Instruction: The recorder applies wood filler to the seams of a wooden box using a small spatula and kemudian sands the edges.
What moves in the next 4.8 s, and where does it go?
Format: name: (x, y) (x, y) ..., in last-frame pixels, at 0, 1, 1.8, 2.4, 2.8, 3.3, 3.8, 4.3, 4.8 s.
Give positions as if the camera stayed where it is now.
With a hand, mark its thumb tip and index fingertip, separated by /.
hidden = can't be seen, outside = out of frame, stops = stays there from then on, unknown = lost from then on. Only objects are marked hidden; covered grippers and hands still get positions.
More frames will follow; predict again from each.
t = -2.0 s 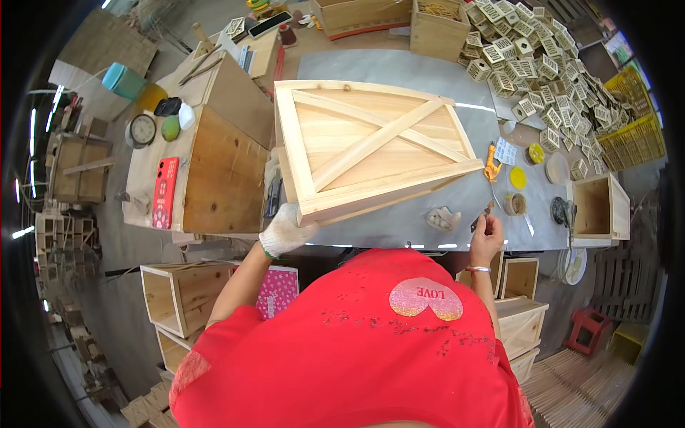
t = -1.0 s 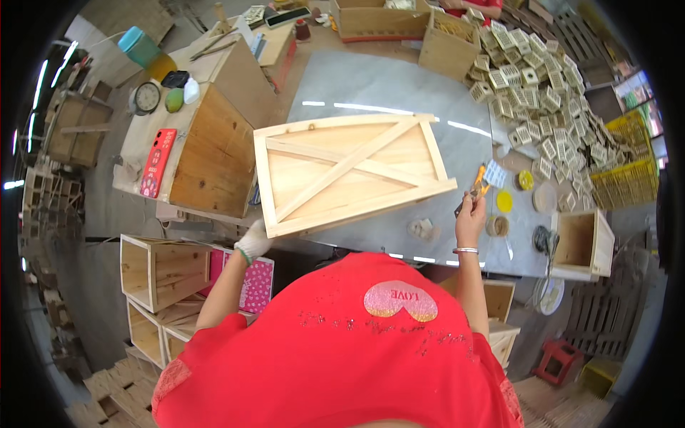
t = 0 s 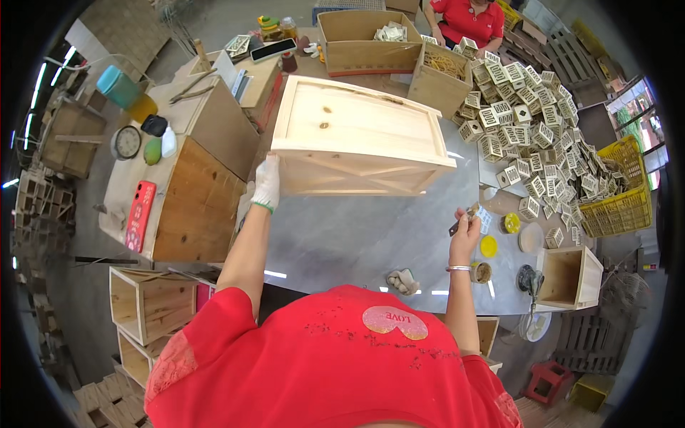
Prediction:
wooden box with cross braces: (359, 137) (360, 134) (347, 87) (349, 96) stops
small spatula: (466, 217) (463, 176) (449, 173) (481, 273) (485, 281) stops
white work glove with green cuff: (402, 281) (402, 281) (402, 281) (402, 281) (424, 287) (443, 271) (420, 260) (392, 269) (366, 277)
left hand: (273, 153)/(282, 161) (296, 107)/(299, 104) (301, 100)/(296, 86) (358, 269)/(356, 252) (418, 283)/(418, 286) (441, 276)/(443, 270) (397, 260)/(397, 267) (390, 278)/(393, 267) (380, 277)/(384, 281)
right hand: (463, 215)/(461, 214) (460, 177)/(457, 181) (448, 180)/(445, 184) (482, 275)/(484, 276) (438, 282)/(438, 276) (452, 272)/(451, 278) (442, 259)/(438, 270) (406, 272)/(407, 266) (368, 290)/(373, 287)

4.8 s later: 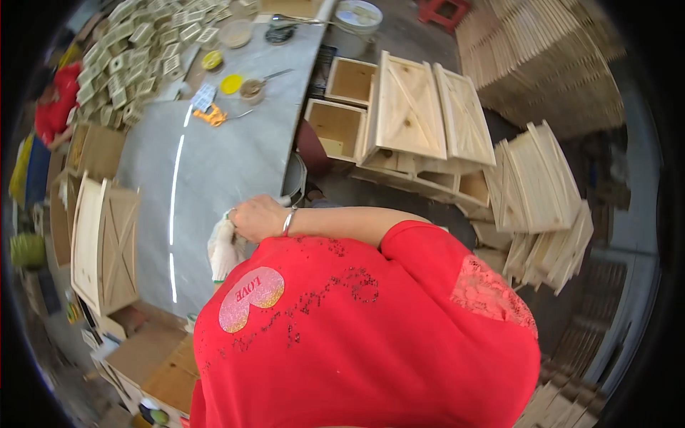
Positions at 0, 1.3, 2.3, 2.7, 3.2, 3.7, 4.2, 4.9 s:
white work glove with green cuff: (223, 233) (216, 184) (240, 198) (227, 181) (222, 161) hidden hidden hidden
orange air blow gun: (212, 116) (212, 116) (212, 116) (212, 116) (212, 116) (212, 116) (202, 129) (233, 48)
left hand: (225, 218)/(233, 210) (210, 211)/(199, 206) (233, 202)/(227, 202) (248, 199)/(245, 190) (235, 186)/(228, 189) (229, 190)/(228, 189) (218, 250)/(218, 250) (219, 223)/(219, 222)
right hand: (243, 227)/(242, 221) (209, 216)/(211, 209) (224, 216)/(219, 192) (212, 207)/(203, 177) (191, 154)/(214, 117) (199, 160)/(201, 150) (214, 136)/(215, 129) (239, 55)/(238, 49)

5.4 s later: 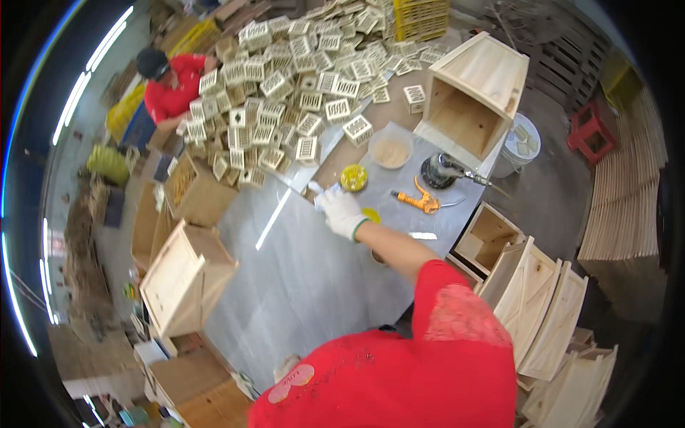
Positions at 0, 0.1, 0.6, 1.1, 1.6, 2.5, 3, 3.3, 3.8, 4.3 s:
sandpaper with blue printed back: (323, 195) (323, 189) (321, 237) (434, 389) (486, 369) (530, 349) outside outside outside outside
wooden box with cross braces: (521, 294) (521, 294) (521, 294) (521, 294) (521, 294) (503, 334) outside (252, 419) (214, 419) outside
left hand: (299, 363)/(298, 362) (291, 358)/(292, 356) outside unknown
right hand: (329, 213)/(327, 202) (322, 208)/(321, 200) (329, 248)/(331, 244) (428, 406)/(432, 395) (488, 374)/(481, 375) (536, 364)/(527, 362) outside outside outside outside

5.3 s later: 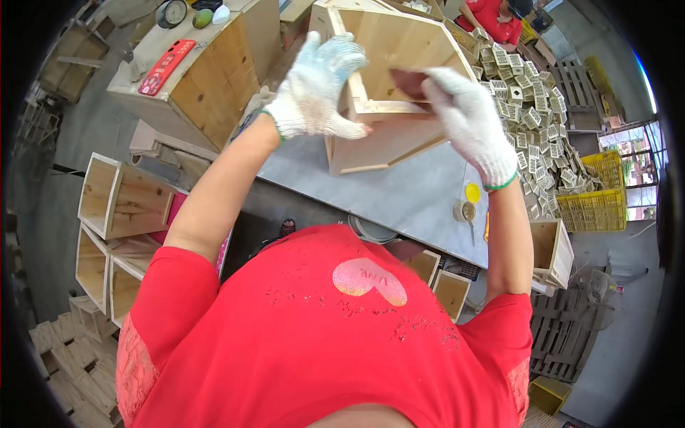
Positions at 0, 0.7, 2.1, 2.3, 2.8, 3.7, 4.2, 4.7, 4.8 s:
sandpaper with blue printed back: (412, 86) (415, 86) (418, 109) (514, 117) (441, 104) (426, 144) (421, 155) (450, 136) (442, 133)
wooden box with cross braces: (394, 91) (393, 85) (422, 80) (425, 87) (427, 83) (431, 92) (431, 101) (412, 127) (403, 125)
left hand: (363, 127)/(364, 61) (365, 131)/(371, 66) (350, 148)/(352, 94) (348, 149)/(351, 94) (352, 147)/(353, 93) (353, 149)/(359, 94) (444, 123)/(425, 107) (408, 79)/(413, 68) (383, 84)/(389, 71)
right hand: (428, 84)/(417, 76) (414, 121)/(408, 84) (456, 109)/(466, 103) (489, 111)/(495, 105) (434, 109)/(442, 101) (441, 146)/(464, 133) (419, 161)/(435, 147) (444, 134)/(452, 124) (426, 123)/(439, 106)

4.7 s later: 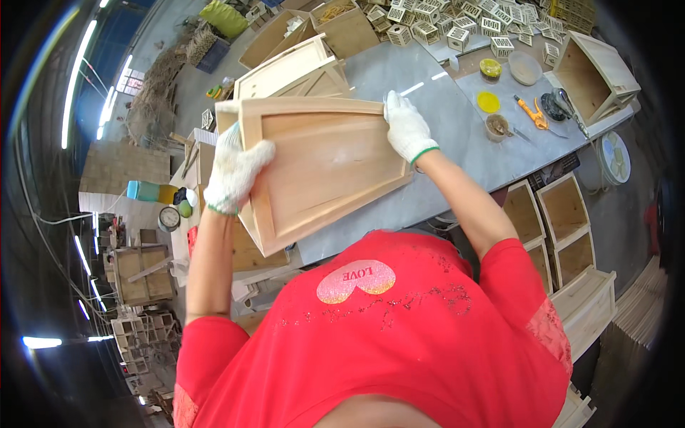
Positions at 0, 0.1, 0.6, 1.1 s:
sandpaper with blue printed back: (387, 105) (377, 114) (321, 163) (356, 155)
wooden box with cross braces: (316, 169) (309, 175) (310, 190) (316, 184)
left hand: (276, 146)/(278, 126) (270, 169)/(270, 150) (283, 245)/(273, 229) (303, 255)/(296, 238)
right hand: (382, 111)/(377, 96) (353, 128)/(342, 106) (358, 169)/(337, 148) (384, 162)/(366, 145)

